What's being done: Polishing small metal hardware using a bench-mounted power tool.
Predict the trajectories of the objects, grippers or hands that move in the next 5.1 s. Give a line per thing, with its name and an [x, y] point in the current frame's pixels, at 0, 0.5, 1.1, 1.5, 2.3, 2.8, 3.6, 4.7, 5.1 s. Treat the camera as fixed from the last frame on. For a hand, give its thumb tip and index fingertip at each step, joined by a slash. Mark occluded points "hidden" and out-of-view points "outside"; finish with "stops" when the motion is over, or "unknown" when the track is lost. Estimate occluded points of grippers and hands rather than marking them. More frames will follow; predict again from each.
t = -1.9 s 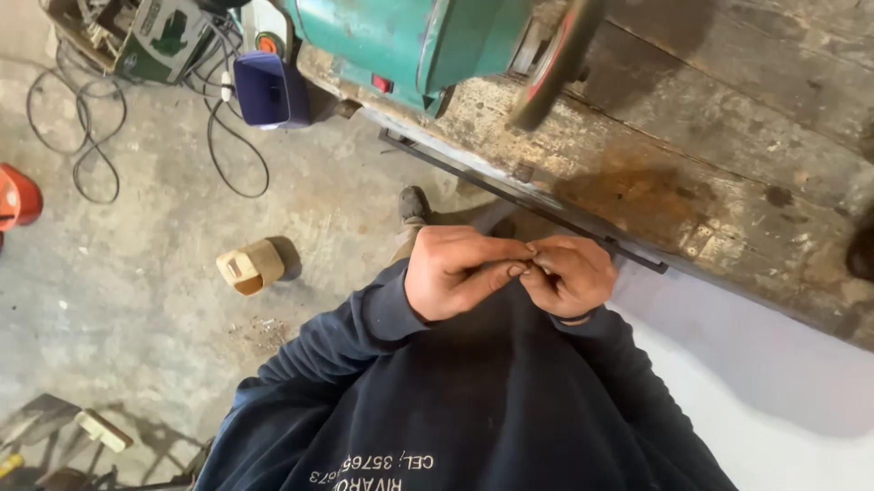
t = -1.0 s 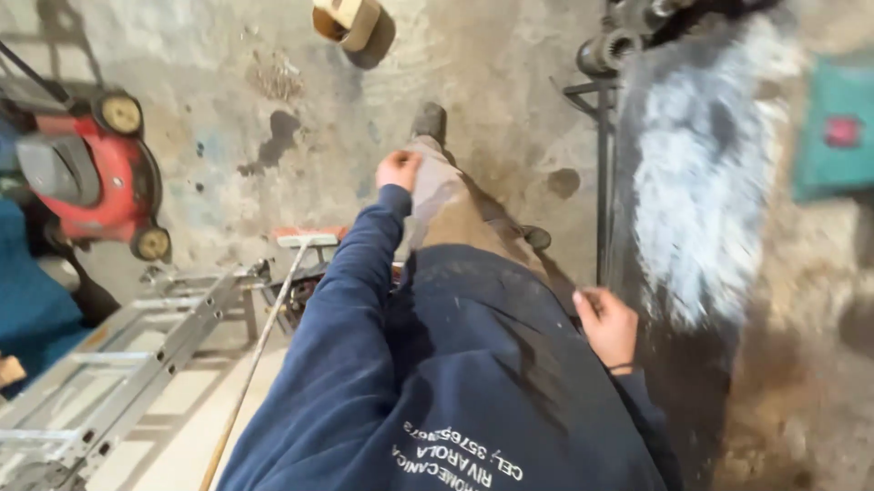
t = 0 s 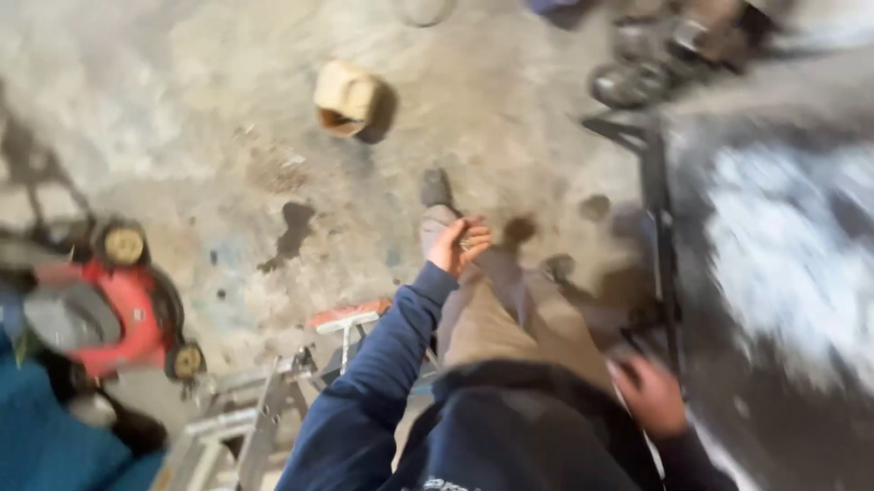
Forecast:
small metal bolt: [467, 241] [718, 426] outside outside outside outside outside outside outside
left hand: [460, 218]/[480, 215] [712, 388]/[745, 378] [831, 460]/[844, 454] outside outside outside outside outside outside
right hand: [614, 373]/[618, 363] [715, 439]/[741, 436] outside outside outside outside outside outside outside

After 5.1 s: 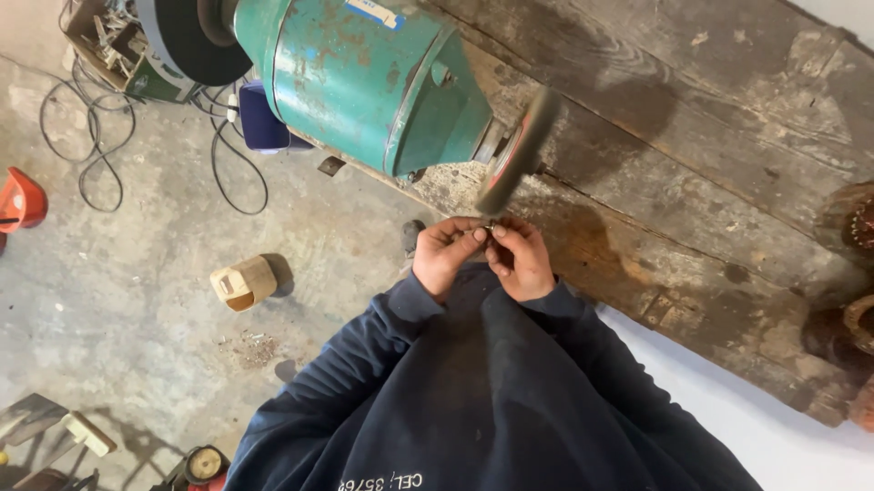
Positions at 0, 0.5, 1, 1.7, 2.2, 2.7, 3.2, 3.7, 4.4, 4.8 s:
left hand: [480, 234]/[488, 228] [476, 255]/[485, 225] [475, 246]/[485, 229] [474, 252]/[483, 230] [480, 260]/[484, 224] [475, 250]/[482, 229] stops

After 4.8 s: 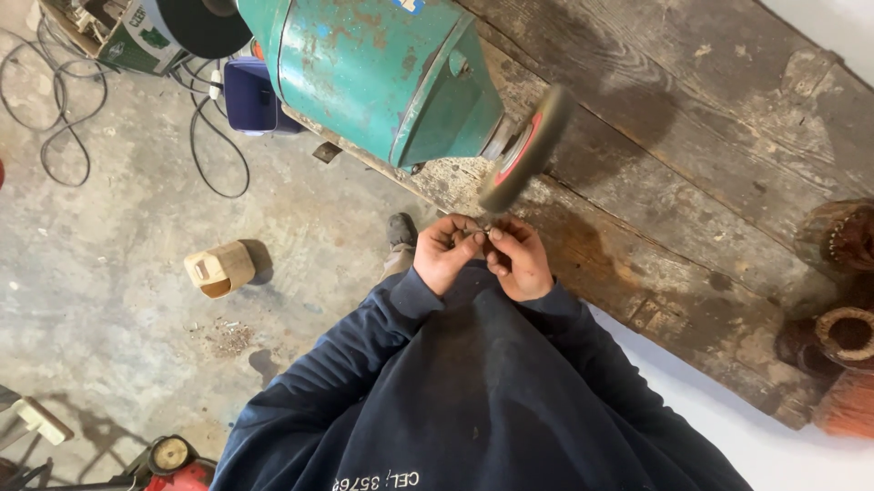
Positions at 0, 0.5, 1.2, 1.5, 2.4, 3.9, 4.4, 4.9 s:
small metal bolt: [485, 229] [490, 221] [484, 222] [403, 280] hidden hidden hidden hidden
small metal bolt: hidden hidden hidden hidden hidden [312, 403] [368, 367] [407, 350]
left hand: [477, 239]/[480, 232] [483, 225]/[485, 218] [472, 224]/[476, 220] [387, 283]/[395, 269] [228, 308]/[229, 311] [289, 371]/[341, 349] [346, 346]/[384, 345] [396, 355]/[399, 349]
right hand: [497, 231]/[493, 228] [501, 222]/[492, 223] [494, 223]/[489, 223] [410, 274]/[413, 269] [352, 338]/[357, 336] [317, 403]/[301, 397] [373, 376]/[370, 368] [415, 355]/[416, 347]

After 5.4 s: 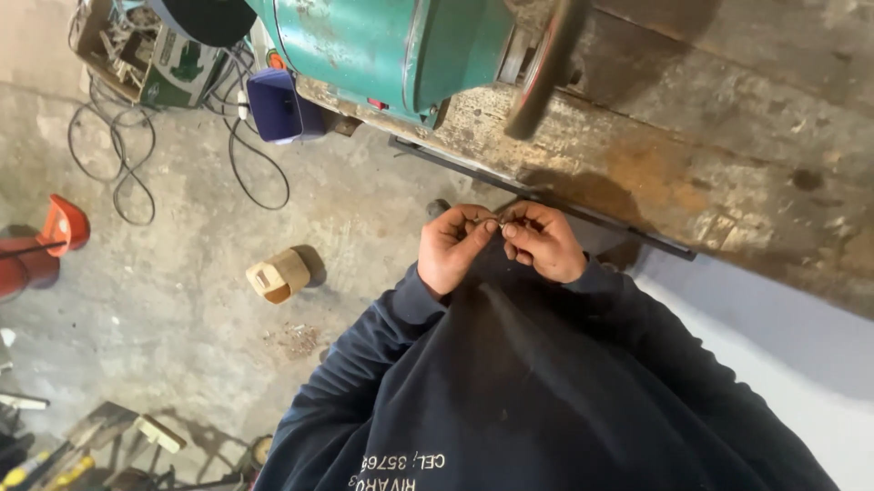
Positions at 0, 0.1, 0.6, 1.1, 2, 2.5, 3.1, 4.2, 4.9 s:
small metal bolt: [500, 222] [503, 210] [512, 151] [516, 143] [506, 162] [503, 162] [505, 151] [515, 147] [512, 154]
left hand: [489, 226]/[491, 220] [493, 216]/[494, 206] [514, 198]/[506, 155] [512, 187]/[510, 144] [491, 164]/[499, 162] [492, 160]/[499, 161] [498, 160]/[505, 139] [503, 153]/[508, 143] [504, 158]/[509, 156]
right hand: [509, 228]/[503, 226] [515, 210]/[509, 211] [525, 150]/[519, 157] [531, 139]/[525, 147] [518, 160]/[514, 162] [515, 164]/[511, 158] [526, 138]/[518, 141] [532, 140]/[523, 153] [526, 156]/[517, 158]

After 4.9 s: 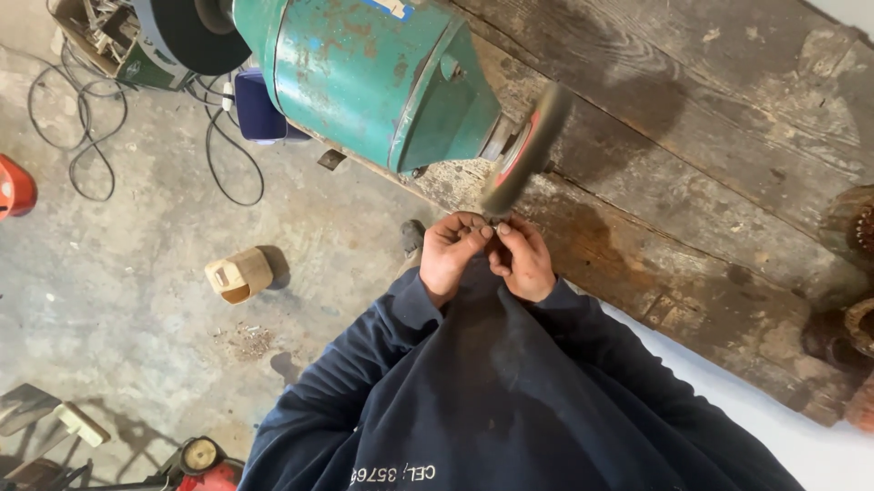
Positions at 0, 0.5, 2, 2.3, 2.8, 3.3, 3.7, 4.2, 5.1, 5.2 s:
small metal bolt: [493, 225] [491, 221] [460, 238] [434, 280] hidden hidden hidden hidden hidden hidden
small metal bolt: hidden hidden hidden hidden hidden hidden [268, 306] [309, 344] [370, 322] [379, 315]
left hand: [485, 231]/[490, 229] [482, 227]/[489, 219] [446, 241]/[452, 246] [396, 292]/[403, 285] [293, 319]/[297, 320] [288, 282]/[289, 283] [252, 309]/[266, 293] [271, 339]/[313, 303] [351, 307]/[381, 291] [366, 307]/[385, 297]
right hand: [505, 226]/[497, 226] [506, 215]/[495, 226] [493, 244]/[491, 249] [454, 257]/[455, 262] [404, 266]/[407, 266] [453, 348]/[459, 349] [391, 344]/[397, 341] [319, 347]/[310, 333] [371, 324]/[373, 316] [378, 324]/[381, 317]

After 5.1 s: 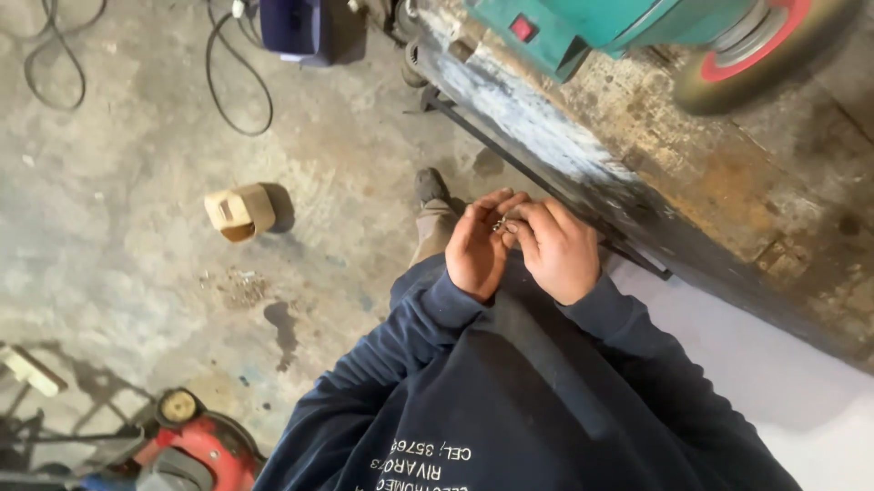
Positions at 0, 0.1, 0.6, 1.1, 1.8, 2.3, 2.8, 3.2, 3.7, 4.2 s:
small metal bolt: [500, 225] [514, 216] [646, 253] [726, 168] [751, 114] [741, 118] [735, 111] [731, 113] [738, 132] [727, 151]
left hand: [470, 208]/[504, 192] [490, 209]/[510, 200] [646, 262]/[658, 245] [722, 176]/[729, 157] [759, 123]/[757, 126] [751, 131]/[741, 125] [727, 125]/[724, 131] [722, 125]/[722, 134] [735, 139]/[745, 120] [719, 159]/[719, 148]
right hand: [514, 222]/[518, 213] [526, 222]/[528, 215] [648, 255]/[631, 252] [731, 179]/[719, 176] [755, 116]/[730, 126] [751, 120]/[724, 132] [751, 116]/[723, 123] [750, 118]/[735, 118] [743, 138]/[750, 133] [730, 156]/[746, 147]

